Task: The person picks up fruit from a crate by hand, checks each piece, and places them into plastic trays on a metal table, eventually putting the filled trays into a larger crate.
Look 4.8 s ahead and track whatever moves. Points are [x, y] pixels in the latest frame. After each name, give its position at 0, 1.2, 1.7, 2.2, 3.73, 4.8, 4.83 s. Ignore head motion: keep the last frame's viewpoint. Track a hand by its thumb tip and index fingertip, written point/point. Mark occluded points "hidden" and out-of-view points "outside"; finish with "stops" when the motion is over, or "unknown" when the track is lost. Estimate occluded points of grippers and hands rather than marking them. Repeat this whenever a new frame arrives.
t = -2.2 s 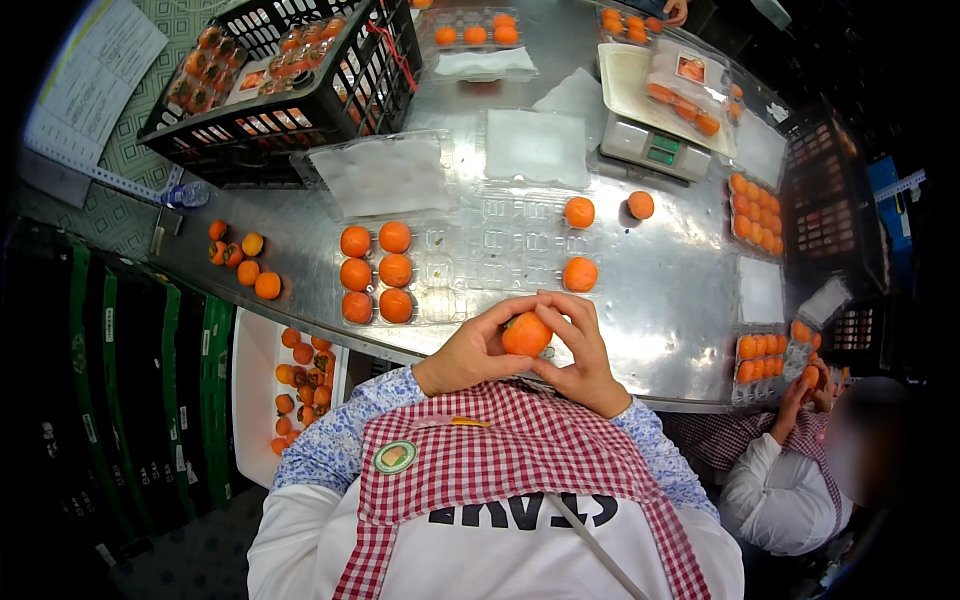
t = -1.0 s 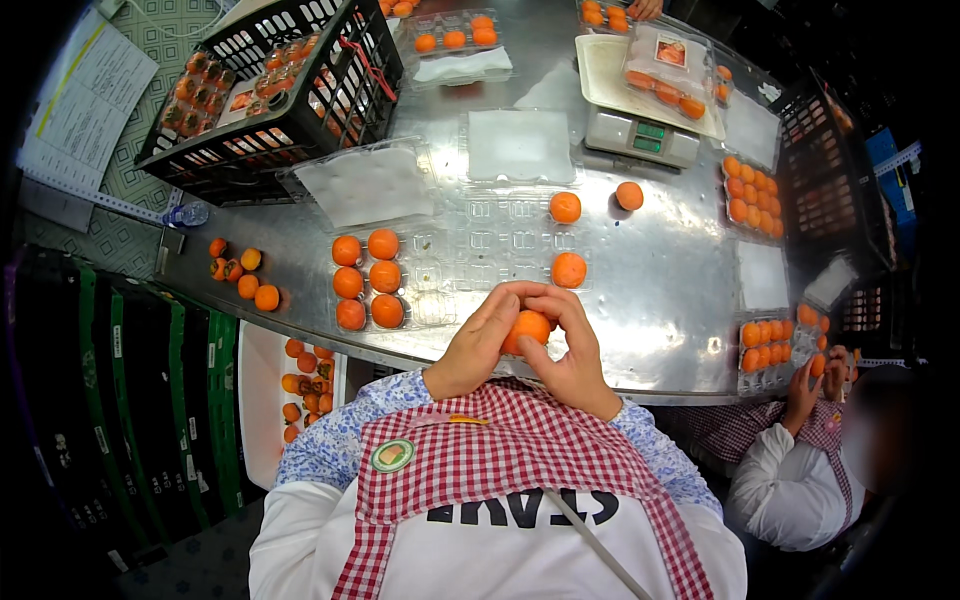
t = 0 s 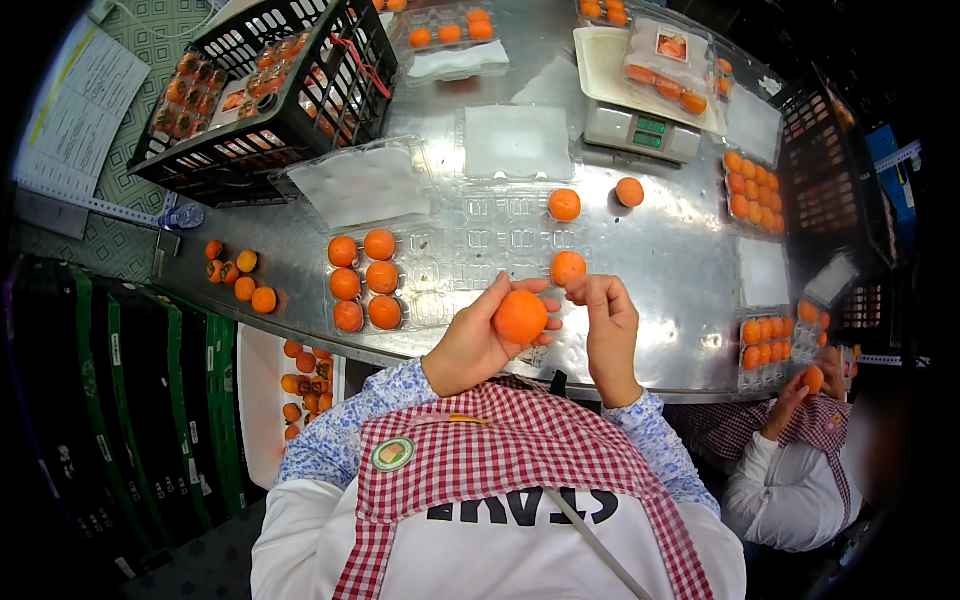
orange persimmon: [521, 316] [530, 323] [538, 319] [546, 323] [553, 315] stops
left hand: [500, 276]/[545, 286] [520, 278]/[564, 303] [524, 284]/[559, 285] [532, 292]/[561, 285] [550, 331]/[561, 276] stops
right hand: [590, 283]/[575, 290] [573, 301]/[566, 296] [577, 349]/[580, 343] [529, 356]/[566, 293] [541, 350]/[563, 288] [547, 344]/[563, 282] [547, 344]/[563, 282]

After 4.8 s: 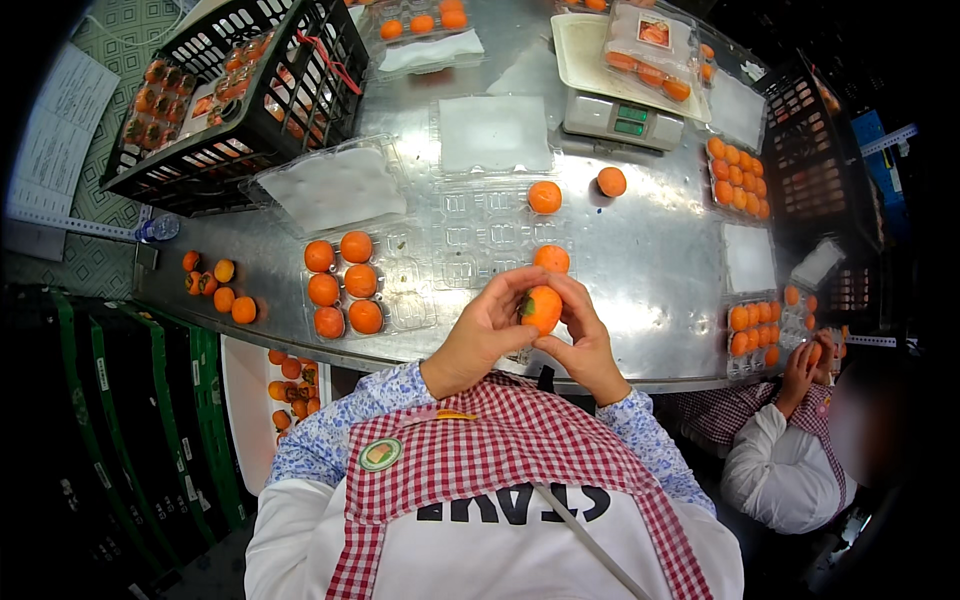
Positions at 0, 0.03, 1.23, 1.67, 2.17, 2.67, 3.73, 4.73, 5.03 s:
orange persimmon: [540, 309] [540, 309] [557, 260] [538, 238] [534, 229] [511, 191] [498, 199] stops
left hand: [536, 335]/[540, 272] [536, 335]/[540, 271] [447, 299]/[461, 285] [413, 311]/[427, 300] [408, 314]/[421, 303] [382, 312]/[395, 302] [307, 312]/[312, 299] [303, 326]/[308, 317] [310, 317]/[315, 308]
right hand: [533, 343]/[547, 279] [533, 343]/[547, 279] [544, 277]/[571, 245] [520, 260]/[554, 223] [512, 246]/[553, 215] [499, 203]/[520, 180] [502, 203]/[499, 165] [375, 239]/[357, 240] [370, 241]/[350, 243]

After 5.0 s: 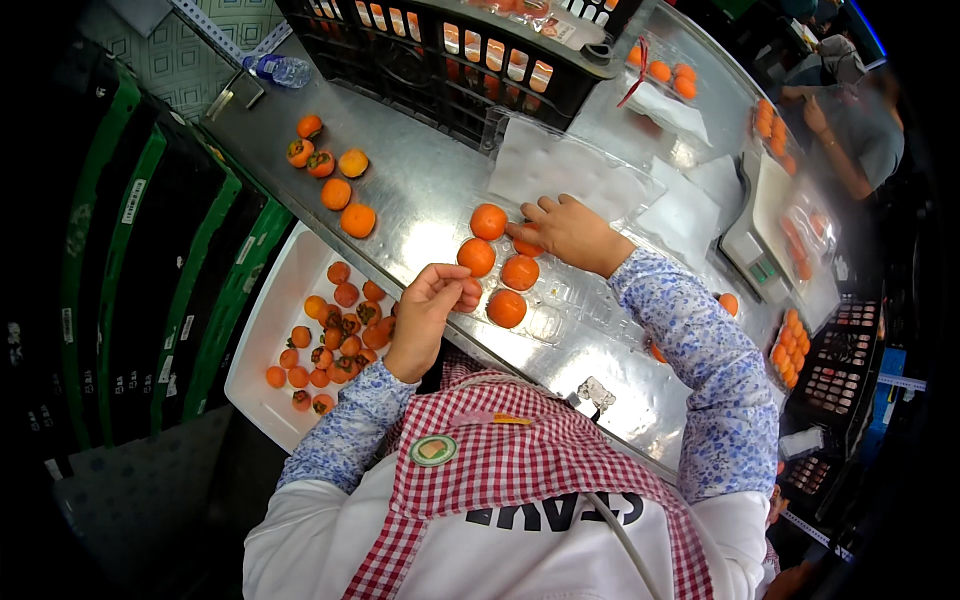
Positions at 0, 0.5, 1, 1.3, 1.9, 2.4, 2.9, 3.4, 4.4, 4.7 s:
orange persimmon: [528, 238] [535, 238] [557, 281] [573, 307] [603, 352] [604, 363] [610, 361] [608, 348] [613, 361] [618, 372]
left hand: [458, 281]/[466, 273] [458, 286]/[467, 278] [520, 272]/[547, 266] [546, 294]/[575, 284] [586, 346]/[603, 318] [590, 376]/[607, 324] [592, 388]/[613, 324] [589, 322]/[613, 341] [593, 325]/[624, 361] [600, 332]/[624, 366]
right hand: [543, 239]/[522, 227] [553, 251]/[536, 224] [559, 311]/[563, 258] [567, 342]/[583, 281] [600, 342]/[615, 326] [645, 330]/[643, 318] [558, 430]/[545, 407] [548, 402]/[549, 398] [618, 399]/[658, 340] [603, 399]/[630, 345]

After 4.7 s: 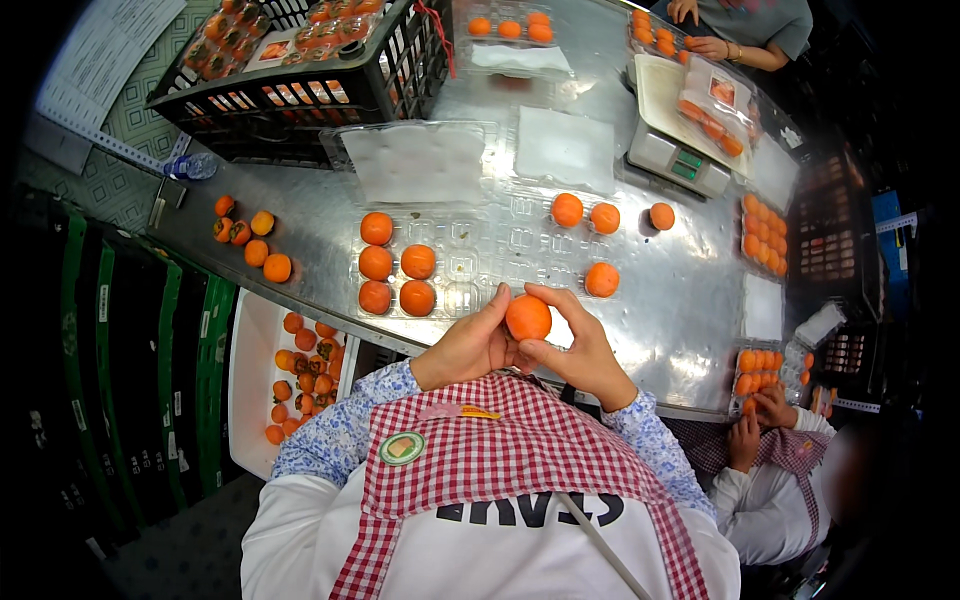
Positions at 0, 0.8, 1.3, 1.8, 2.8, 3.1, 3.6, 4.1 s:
orange persimmon: [528, 318] [526, 317] [561, 307] [443, 334] hidden hidden hidden hidden
orange persimmon: [417, 297] [417, 297] [417, 297] [417, 297] [418, 299] [418, 300] [420, 310] [473, 325]
left hand: [497, 286]/[544, 312] [501, 289]/[548, 300] [486, 284]/[537, 287] [425, 328]/[443, 304] [298, 369]/[285, 362] [330, 347]/[323, 336] [398, 308]/[424, 286] [442, 318]/[478, 295]
right hand: [523, 350]/[531, 288] [519, 349]/[535, 288] [556, 328]/[558, 279] [471, 352]/[462, 299] [435, 320]/[413, 274] [432, 319]/[414, 272] [420, 337]/[427, 282] [475, 326]/[483, 292]

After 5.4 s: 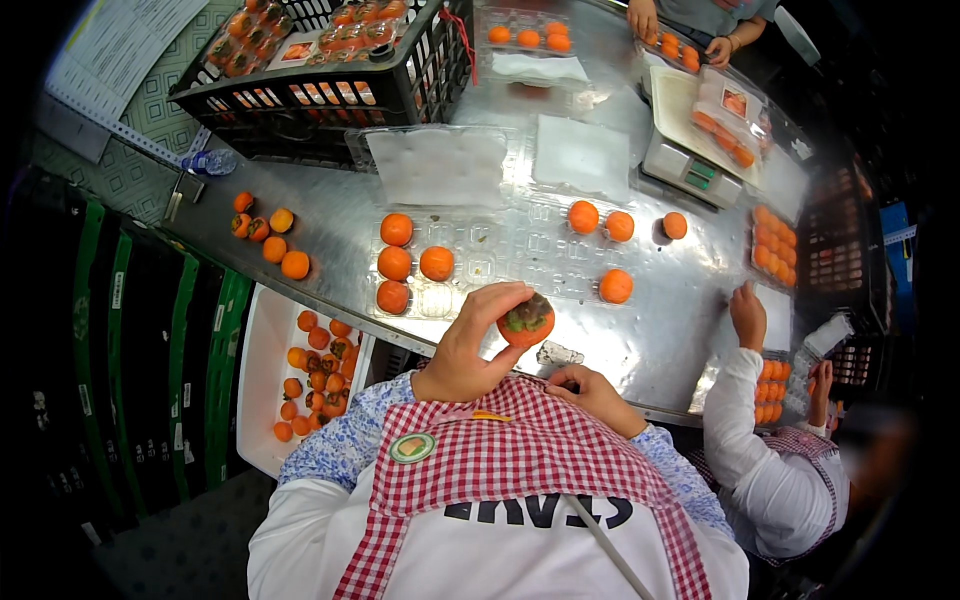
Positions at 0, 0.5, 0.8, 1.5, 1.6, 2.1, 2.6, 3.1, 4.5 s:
orange persimmon: [525, 318] [544, 311] [572, 314] [603, 308] [602, 309] [592, 312] [588, 322] [562, 318] [464, 241]
left hand: [525, 343]/[526, 292] [550, 328]/[538, 278] [560, 314]/[555, 287] [578, 319]/[575, 273] [583, 325]/[577, 270] [578, 340]/[574, 268] [575, 344]/[579, 291] [538, 319]/[553, 285] [444, 224]/[493, 242]
right hand: [550, 387]/[550, 387] [555, 346]/[579, 299] [545, 341]/[576, 287] [591, 326]/[600, 279] [588, 333]/[600, 280] [579, 342]/[600, 288] [591, 315]/[594, 299] [633, 283]/[625, 276] unknown

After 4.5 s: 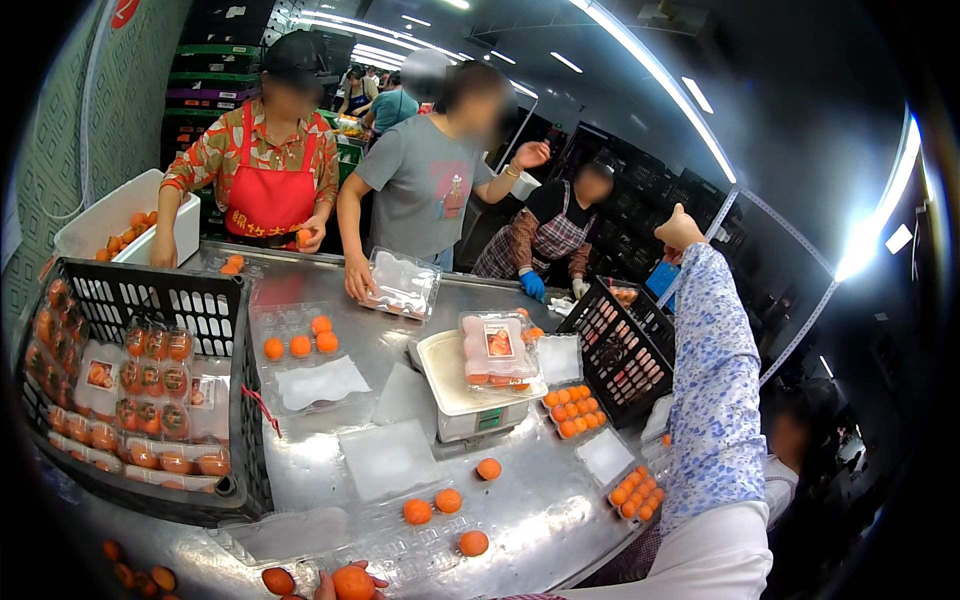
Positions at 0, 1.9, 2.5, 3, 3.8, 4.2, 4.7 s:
orange persimmon: [353, 583] outside outside outside outside outside outside
left hand: [321, 570]/[365, 565] outside [353, 599]/outside outside outside/[384, 599] outside [385, 599]/[421, 587]
right hand: [662, 232]/[683, 203] outside outside outside outside outside outside/[475, 582]

